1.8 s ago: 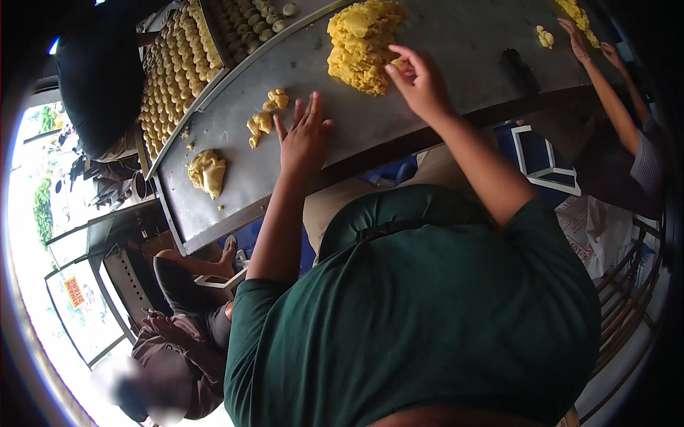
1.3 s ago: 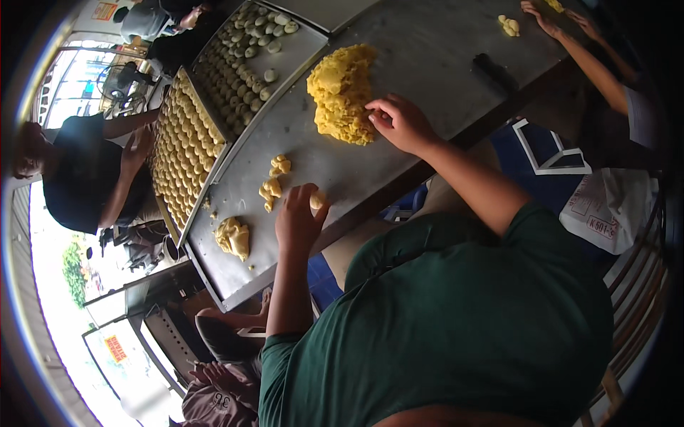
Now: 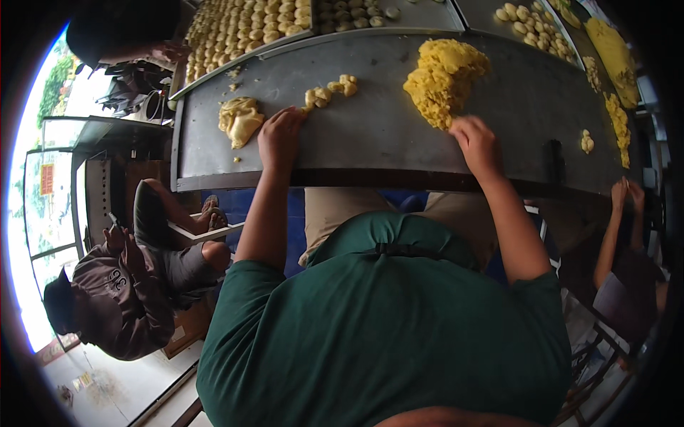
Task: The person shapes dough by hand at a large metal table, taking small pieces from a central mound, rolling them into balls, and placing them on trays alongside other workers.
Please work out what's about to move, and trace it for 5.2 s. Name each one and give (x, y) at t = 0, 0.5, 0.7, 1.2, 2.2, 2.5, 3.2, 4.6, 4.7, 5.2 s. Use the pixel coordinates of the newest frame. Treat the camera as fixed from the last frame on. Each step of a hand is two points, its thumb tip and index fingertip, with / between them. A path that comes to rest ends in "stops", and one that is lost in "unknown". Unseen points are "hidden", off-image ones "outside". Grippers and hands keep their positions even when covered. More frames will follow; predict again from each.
pale dough wrapper piece: hidden hidden hidden (346, 124) (338, 125) (348, 123) (402, 142) hidden hidden hidden
yellow filling lump: hidden (456, 113) (453, 117) (446, 127) (480, 143) (489, 147) hidden hidden hidden hidden
left hand: (299, 117)/(298, 114) (283, 137)/(287, 116) (335, 125)/(339, 109) (344, 131)/(342, 126) (327, 118)/(318, 123) (342, 115)/(339, 113) (413, 159)/(411, 135) (420, 142)/(414, 128) (421, 146)/(415, 135) (409, 100)/(400, 63)
right hand: (452, 123)/(452, 108) (458, 126)/(457, 116) (456, 116)/(453, 105) (443, 145)/(447, 134) (462, 143)/(456, 124) (489, 153)/(492, 141) (411, 158)/(407, 143) (414, 138)/(418, 105) (412, 136)/(418, 99) (424, 119)/(408, 113)

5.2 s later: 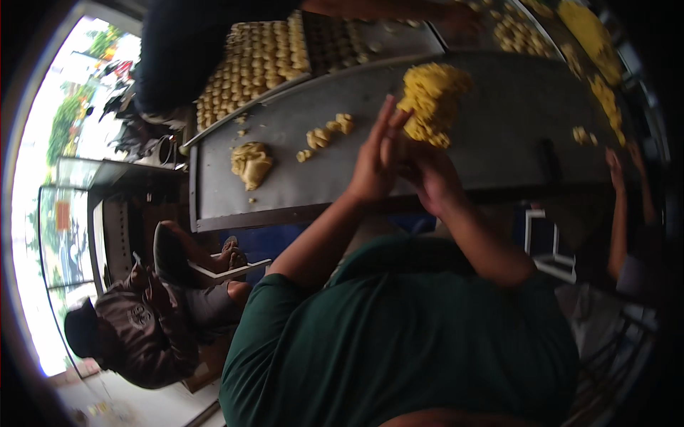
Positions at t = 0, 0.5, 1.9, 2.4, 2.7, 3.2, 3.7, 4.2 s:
small pale dough scrap: (303, 156) (303, 156) hidden hidden hidden (296, 158) (287, 153) (291, 154)
yellow filling lump: hidden hidden (430, 156) (443, 135) hidden hidden hidden hidden
left hand: (395, 131)/(384, 97) (381, 119)/(352, 96) (308, 154)/(302, 153) (318, 143)/(312, 131) (322, 134)/(319, 126) (301, 161)/(295, 157) (286, 160)/(282, 165) (326, 169)/(328, 154)
right hand: (413, 145)/(399, 142) (392, 158)/(396, 142) (433, 162)/(433, 151) (447, 144)/(444, 136) (441, 141)/(440, 127) (450, 149)/(447, 135) (455, 150)/(455, 140) (444, 142)/(441, 136)

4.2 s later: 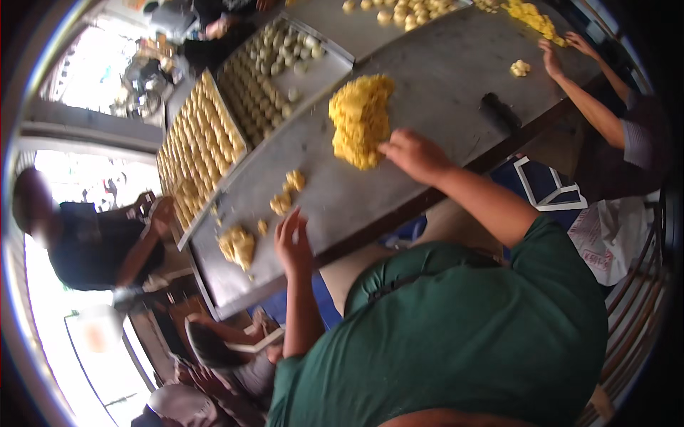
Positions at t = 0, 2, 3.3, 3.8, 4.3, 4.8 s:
pale dough wrapper piece: hidden (315, 208) (340, 192) (349, 193) (335, 187) (338, 174)
left hand: (301, 223)/(296, 210) (307, 204)/(302, 202) (364, 203)/(349, 186) (363, 200)/(349, 181) (353, 180)/(351, 175) (310, 168)/(297, 147)
right hand: (394, 150)/(389, 146) (430, 161)/(426, 145) (354, 204)/(342, 193) (353, 204)/(343, 181) (356, 164)/(348, 155) (340, 185)/(335, 172)

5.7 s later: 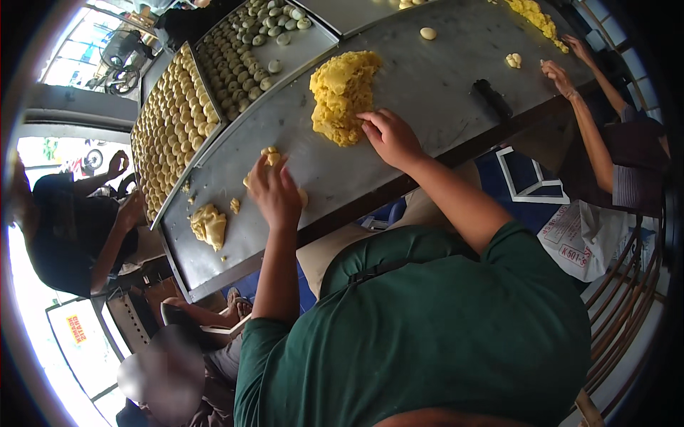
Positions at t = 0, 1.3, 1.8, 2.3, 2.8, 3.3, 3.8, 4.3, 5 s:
pale dough wrapper piece: hidden (297, 182) (302, 177) (302, 180) hidden hidden hidden (294, 186) (310, 169)
yellow filling lump: hidden hidden hidden hidden hidden hidden (372, 160) (399, 139) (411, 122)
left hand: (288, 172)/(282, 157) (307, 180)/(300, 169) (311, 177)/(301, 168) (311, 176)/(303, 169) (301, 179)/(296, 175) (306, 131)/(299, 136) (294, 143)/(290, 147) (283, 185)/(279, 181) (289, 170)/(306, 160)
right hand: (364, 130)/(362, 117) (370, 145)/(364, 137) (394, 125)/(387, 119) (375, 135)/(365, 122) (364, 145)/(354, 135) (365, 151)/(354, 140) (383, 154)/(370, 148) (396, 139)/(389, 126) (410, 127)/(404, 112)

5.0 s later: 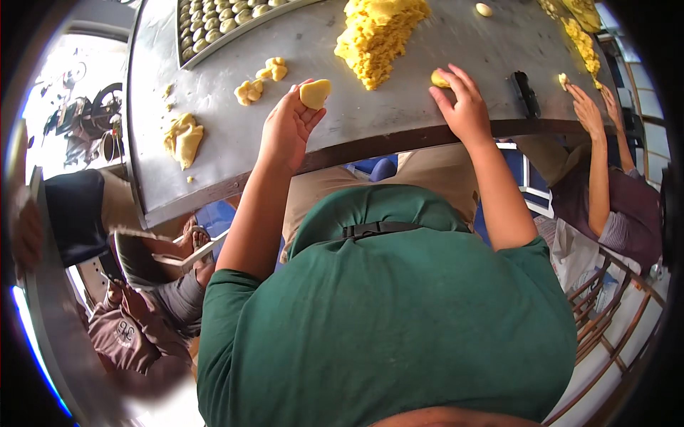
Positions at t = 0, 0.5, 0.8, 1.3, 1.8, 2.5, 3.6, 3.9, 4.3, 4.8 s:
pale dough wrapper piece: (314, 93) (360, 78) (351, 88) (338, 104) (335, 101) hidden hidden (341, 82) (316, 107) (291, 136)
yellow filling lump: (440, 78) (370, 77) hidden hidden hidden hidden hidden hidden hidden hidden
left hand: (291, 89)/(312, 83) (339, 91)/(349, 84) (355, 115)/(350, 97) (358, 126)/(344, 105) (359, 116)/(341, 96) (355, 109)/(342, 83) (323, 58)/(298, 24) (322, 54)/(295, 33) (310, 105)/(308, 76) (296, 138)/(287, 120)
right hand: (438, 82)/(438, 66) (366, 98)/(364, 78) (359, 118)/(344, 106) (353, 114)/(344, 101) (353, 114)/(339, 98) (344, 107)/(337, 92) (348, 76)/(338, 70) (336, 93)/(340, 73) (407, 64)/(409, 57) (399, 70)/(402, 62)

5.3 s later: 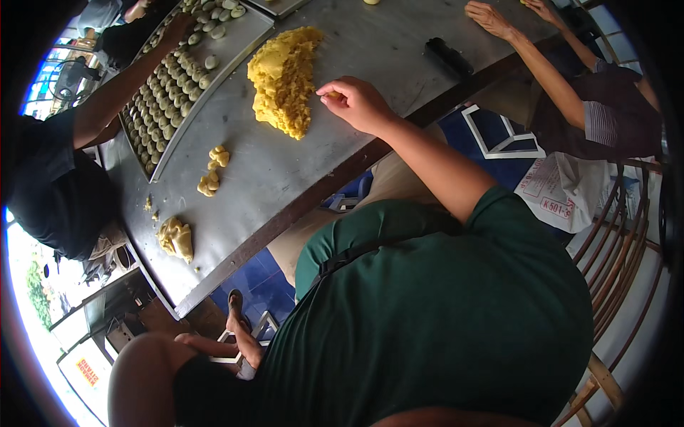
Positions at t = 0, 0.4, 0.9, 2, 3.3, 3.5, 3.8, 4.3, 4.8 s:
left hand: (64, 357)/(57, 337) (198, 334)/(202, 331) (225, 326)/(229, 325) (230, 324)/(232, 322) (219, 312)/(219, 310) (215, 307)/(214, 305) (171, 325)/(167, 322) (176, 214)/(172, 209) (229, 157)/(215, 152)
right hand: (322, 102)/(319, 95) (312, 106)/(309, 101) (325, 99)/(324, 95) (329, 100)/(328, 96) (327, 101)/(326, 97) (329, 102)/(328, 97) (329, 101)/(329, 98) (328, 95)/(324, 86) (317, 118)/(315, 116)

